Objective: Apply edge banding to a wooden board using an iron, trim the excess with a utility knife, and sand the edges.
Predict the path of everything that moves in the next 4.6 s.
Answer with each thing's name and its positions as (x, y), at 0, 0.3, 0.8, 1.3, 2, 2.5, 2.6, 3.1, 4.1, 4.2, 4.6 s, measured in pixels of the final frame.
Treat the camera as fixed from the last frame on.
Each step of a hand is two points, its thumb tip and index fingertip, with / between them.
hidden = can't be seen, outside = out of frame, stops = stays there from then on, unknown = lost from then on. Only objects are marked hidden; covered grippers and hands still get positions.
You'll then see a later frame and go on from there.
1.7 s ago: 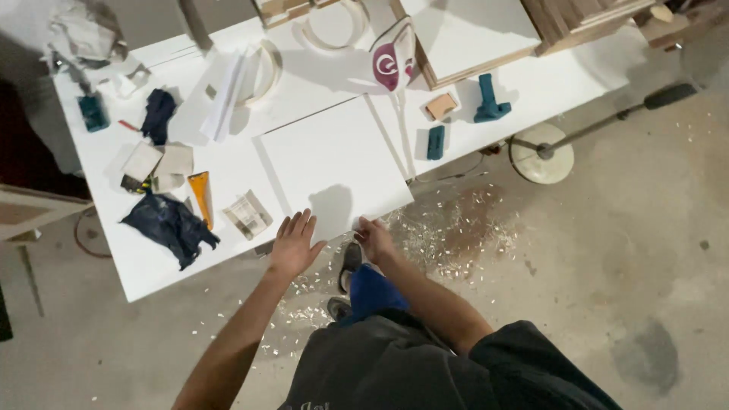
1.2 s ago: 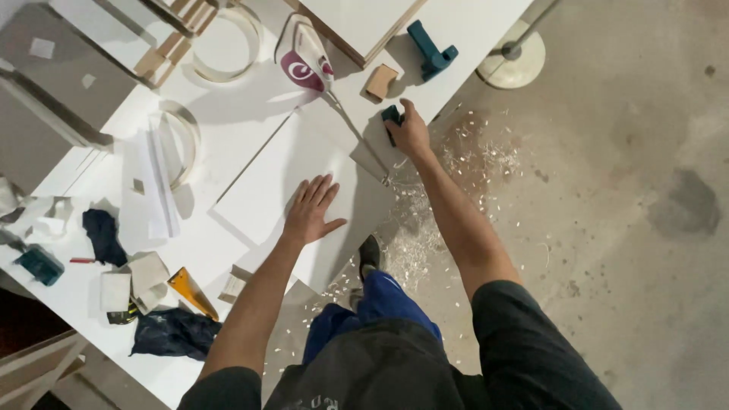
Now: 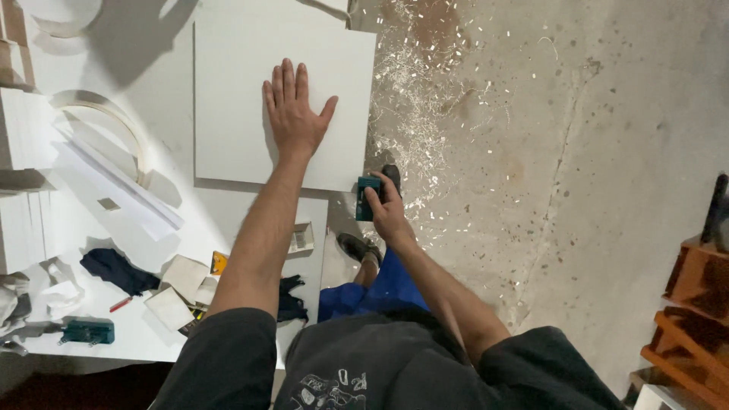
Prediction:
small teal edge trimmer: (368, 197) (367, 194) (374, 106) outside outside stops
wooden sanding block: outside outside outside outside outside outside outside (420, 91) (324, 223) (358, 231) (352, 291)
folded sandpaper sheet: (300, 238) (300, 238) (300, 238) (300, 238) (300, 238) (300, 238) (300, 238) (300, 238) (311, 231) (344, 238) (338, 290)
left hand: (334, 97)/(300, 64) (335, 99)/(302, 66) (340, 101)/(325, 69) (342, 99)/(330, 68) (342, 93)/(328, 69) (341, 99)/(328, 68) (339, 100)/(327, 68) (334, 101)/(323, 74) (261, 299)/(267, 293) (272, 294)/(279, 290) (325, 281)/(338, 271)
right hand: (367, 190)/(368, 175) (365, 187)/(370, 172) (371, 97)/(380, 82) outside outside outside outside (418, 114)/(422, 82) (323, 234)/(303, 226) (363, 229)/(327, 225) (353, 312)/(347, 276)

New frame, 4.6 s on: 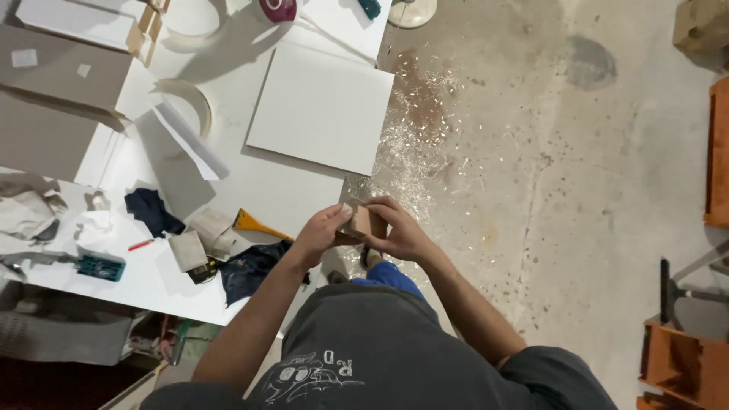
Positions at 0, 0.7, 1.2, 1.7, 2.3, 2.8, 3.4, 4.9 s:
wooden sanding block: (363, 221) (361, 215) (383, 221) (360, 212) (356, 217) (357, 215) (395, 177) (392, 88)
folded sandpaper sheet: (354, 213) (356, 204) (376, 212) (354, 205) (355, 200) (351, 206) (391, 173) (390, 84)
left hand: (345, 207)/(353, 211) (357, 219)/(357, 212) (377, 235)/(384, 228) (359, 217)/(356, 198) (357, 211)/(361, 211) (359, 214)/(356, 219) (364, 148)/(350, 129) (364, 125)/(357, 100)
right hand: (363, 238)/(361, 207) (359, 238)/(374, 188) (392, 213)/(385, 220) (367, 226)/(369, 203) (360, 228)/(358, 208) (355, 233)/(356, 198) (395, 172)/(393, 165) (385, 112)/(389, 99)

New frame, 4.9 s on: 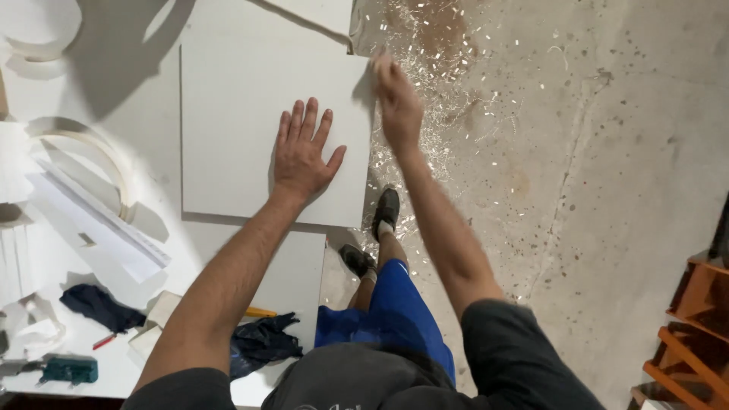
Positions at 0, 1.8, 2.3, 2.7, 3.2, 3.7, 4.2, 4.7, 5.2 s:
wooden sanding block: (383, 73) (370, 44) (329, 161) (300, 245) stops
folded sandpaper sheet: (379, 66) (362, 39) (294, 243) (322, 244) stops
yellow scraper: (259, 312) (259, 312) (259, 312) (201, 308) (319, 286) (336, 250) (345, 244) (356, 164) (366, 81)
left hand: (345, 146)/(331, 110) (335, 140)/(324, 109) (331, 141)/(322, 110) stops
right hand: (374, 117)/(379, 95) (370, 88)/(367, 67) (294, 258)/(285, 253) (257, 308)/(255, 309) (329, 305)/(326, 290) (336, 262)/(332, 263) (346, 248)/(334, 254) (357, 166)/(347, 171) (372, 87)/(359, 94)

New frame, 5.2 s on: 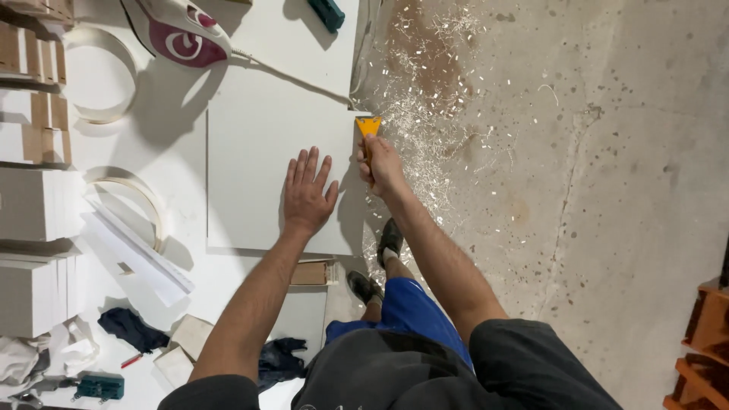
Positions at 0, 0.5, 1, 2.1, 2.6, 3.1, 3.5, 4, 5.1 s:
wooden sanding block: (309, 273) (309, 273) (309, 273) (306, 270) (371, 236) (375, 130) (373, 119) (375, 108) (361, 242)
folded sandpaper sheet: (330, 272) (330, 272) (330, 272) (299, 267) (366, 232) (371, 125) (370, 114) (373, 101) (357, 238)
yellow scraper: (368, 131) (424, 200) (389, 297) (293, 316) stops
left hand: (336, 181)/(330, 157) (380, 182)/(378, 170) (494, 251)/(475, 230) (307, 200)/(300, 202) (339, 170)/(327, 143) stops
right hand: (373, 135)/(363, 141) (425, 209)/(418, 213) (377, 296)/(379, 283) (309, 278)/(315, 273) (367, 255)/(369, 239) (371, 165)/(378, 148) (371, 149)/(373, 130) (373, 139)/(370, 130) (364, 238)/(366, 216)

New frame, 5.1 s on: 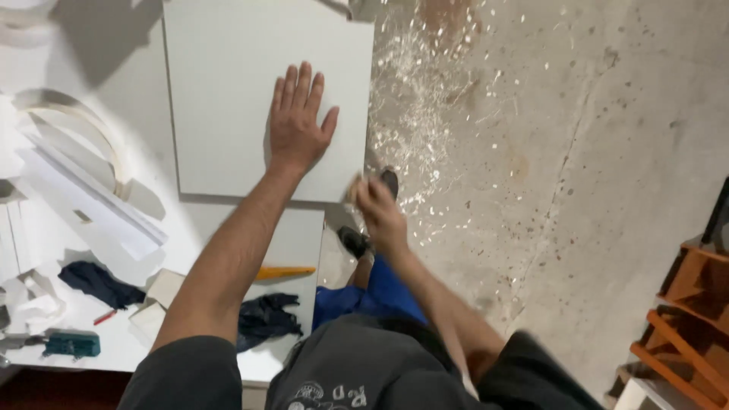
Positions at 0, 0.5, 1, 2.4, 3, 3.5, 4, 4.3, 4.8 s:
white square board: (270, 107) (270, 107) (270, 107) (270, 107) (270, 107) (270, 107) (274, 110) (268, 84) (306, 177)
wooden sanding block: (359, 190) (358, 185) (343, 224) (302, 229) stops
folded sandpaper sheet: (354, 186) (353, 180) (340, 218) (328, 228) stops
left hand: (338, 103)/(323, 70) (334, 101)/(322, 71) (327, 101)/(321, 71) (321, 101)/(314, 75) (321, 105)/(315, 79) (323, 105)/(316, 79) (212, 103)/(167, 99) (172, 90)/(152, 87) (160, 231)/(139, 167)
right hand: (362, 185)/(365, 160) (364, 168)/(355, 151) (341, 211)/(346, 199) (352, 204)/(361, 182) (358, 115)/(366, 100) (375, 28)/(372, 34) (342, 136)/(348, 134) (339, 124)/(358, 114) (548, 149)/(514, 106)

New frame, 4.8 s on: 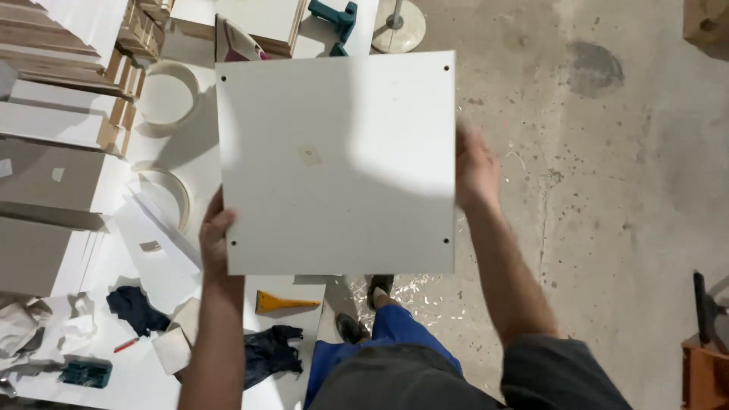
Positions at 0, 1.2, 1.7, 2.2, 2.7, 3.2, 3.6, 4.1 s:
white square board: (338, 165) (300, 188) stops
small teal edge trimmer: (338, 50) (338, 50) (344, 59) (373, 251) (364, 246) (368, 192) (376, 95) (343, 42)
left hand: (239, 214)/(234, 179) (335, 170)/(319, 149) (339, 170)/(321, 148) (338, 172)/(319, 151) (338, 170)/(319, 149) (343, 173)/(328, 149) stops
right hand: (458, 143)/(442, 131) (363, 121)/(370, 123) (344, 78)/(345, 62) (377, 253)/(376, 243) (364, 248)/(367, 239) (367, 200)/(373, 193) (382, 104)/(384, 102) (350, 78)/(347, 60)

